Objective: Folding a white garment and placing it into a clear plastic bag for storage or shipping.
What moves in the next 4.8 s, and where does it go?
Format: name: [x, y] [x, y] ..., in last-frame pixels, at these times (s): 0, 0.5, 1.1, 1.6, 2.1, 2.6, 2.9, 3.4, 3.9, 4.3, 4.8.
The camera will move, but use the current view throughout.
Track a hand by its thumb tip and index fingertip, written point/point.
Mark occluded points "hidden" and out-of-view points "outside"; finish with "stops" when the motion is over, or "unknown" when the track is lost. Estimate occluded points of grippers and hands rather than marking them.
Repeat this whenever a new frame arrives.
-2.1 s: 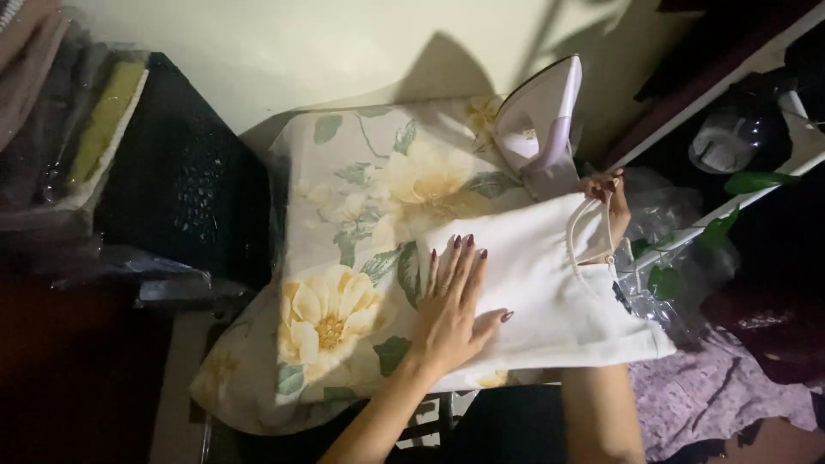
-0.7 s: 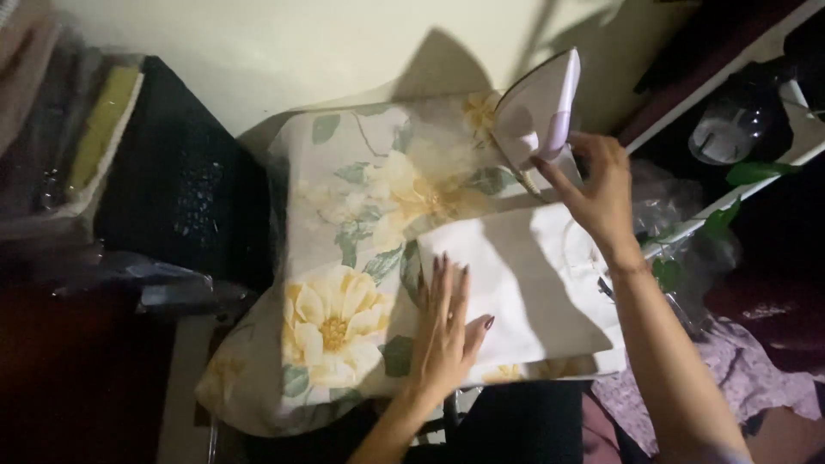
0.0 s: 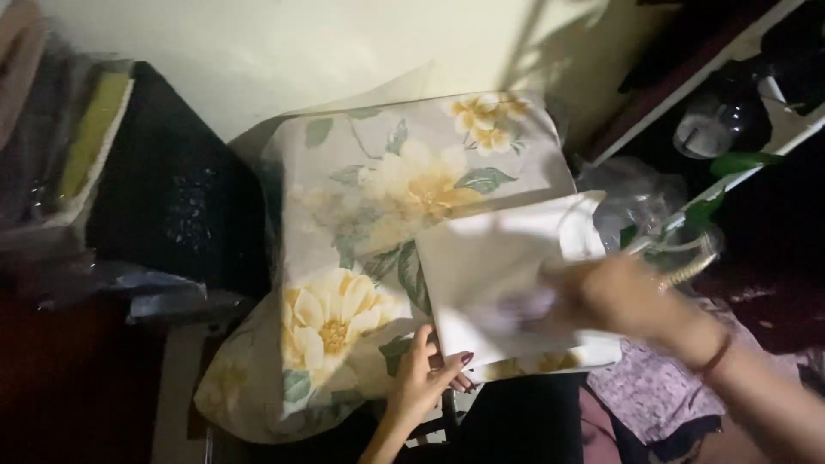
lilac and white clothes iron: [548, 307] [622, 328] [555, 333] [657, 223] [536, 95] stops
clear plastic bag: [355, 206] [355, 206] [355, 206] [355, 206] [355, 206] [353, 238] [310, 271] [328, 280] [336, 297] [330, 289] [334, 283]
left hand: [465, 360]/[447, 333] [458, 360]/[453, 353] [443, 333]/[432, 304] [460, 349]/[442, 330] [373, 292]/[367, 250] [313, 265]/[334, 243] [298, 309]/[323, 300] [413, 276]/[406, 253] [394, 285]/[392, 261] [383, 313]/[393, 282] [388, 323]/[404, 279]
right hand: [548, 300]/[561, 295] [615, 346]/[617, 304] [539, 349]/[555, 334] [661, 227]/[669, 208] [550, 99]/[550, 91] [551, 205]/[569, 181] [495, 273]/[490, 255] [419, 290]/[428, 283] [403, 338]/[416, 351] [546, 277]/[563, 250] [557, 266]/[589, 224]

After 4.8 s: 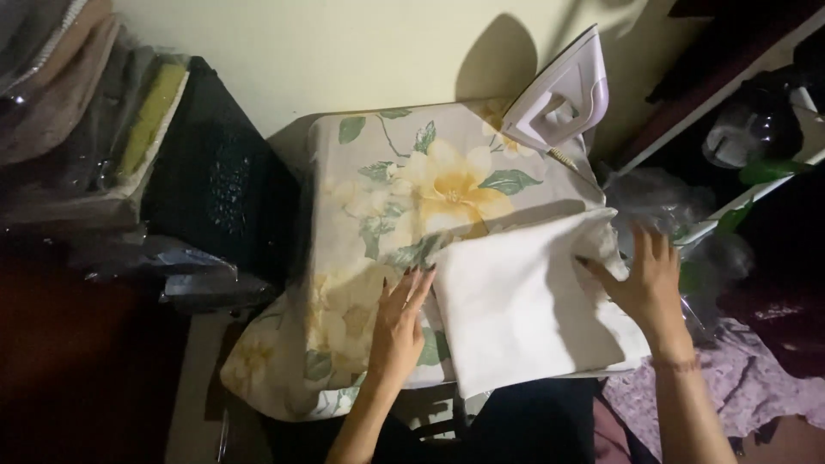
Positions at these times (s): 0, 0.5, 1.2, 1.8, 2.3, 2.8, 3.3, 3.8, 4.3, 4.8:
white folded shirt: [535, 303] [527, 318] [494, 290] [503, 318] [495, 289] [493, 273] [486, 248] [498, 308] [516, 311] [486, 334]
clear plastic bag: [361, 271] [344, 268] [359, 261] [364, 258] [366, 254] [366, 250] [373, 232] [381, 247] [470, 252] [427, 249]
left hand: [409, 314]/[428, 270] [397, 300]/[398, 266] [414, 310]/[417, 259] [424, 292]/[432, 228] [424, 331]/[446, 274] [426, 322]/[441, 274] [448, 287]/[453, 251] [462, 315]/[489, 270] [533, 367]/[589, 345] [478, 342]/[524, 317]
right hand: [579, 268]/[613, 228] [493, 290]/[487, 242] [486, 238]/[481, 225] [451, 238]/[449, 240] [458, 238]/[478, 200] [501, 331]/[482, 292] [503, 257]/[494, 245] [522, 322]/[507, 300] [553, 374]/[548, 345] [505, 309]/[488, 286]

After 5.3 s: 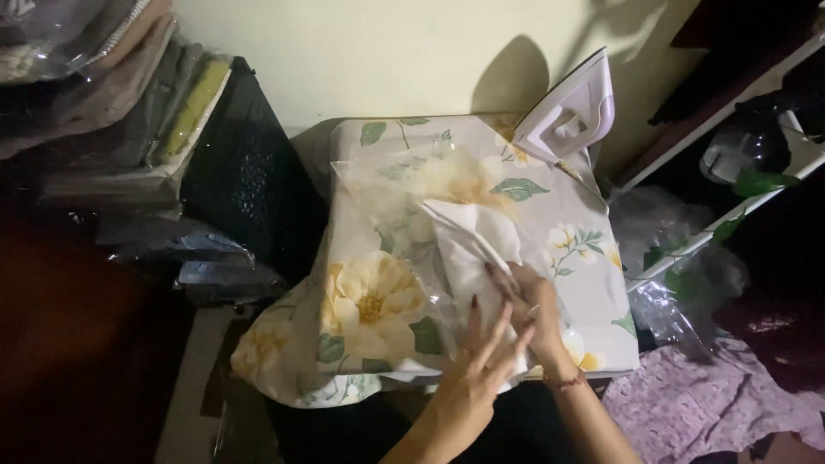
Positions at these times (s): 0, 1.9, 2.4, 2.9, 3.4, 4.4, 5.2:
white folded shirt: [480, 264] [427, 211] [427, 199] stops
clear plastic bag: [436, 238] [427, 217] [428, 217] [425, 217] [431, 229] stops
left hand: [485, 370]/[528, 321] [486, 302]/[488, 256] [482, 318]/[490, 274] [478, 355]/[484, 294] [438, 198]/[429, 163] [401, 194]/[391, 164] [440, 321]/[461, 285]
right hand: [493, 273]/[499, 296] [486, 219]/[483, 192] [399, 286]/[391, 239] [431, 269]/[438, 217] [497, 317]/[516, 262] [440, 193]/[436, 167] [582, 276]/[572, 259]

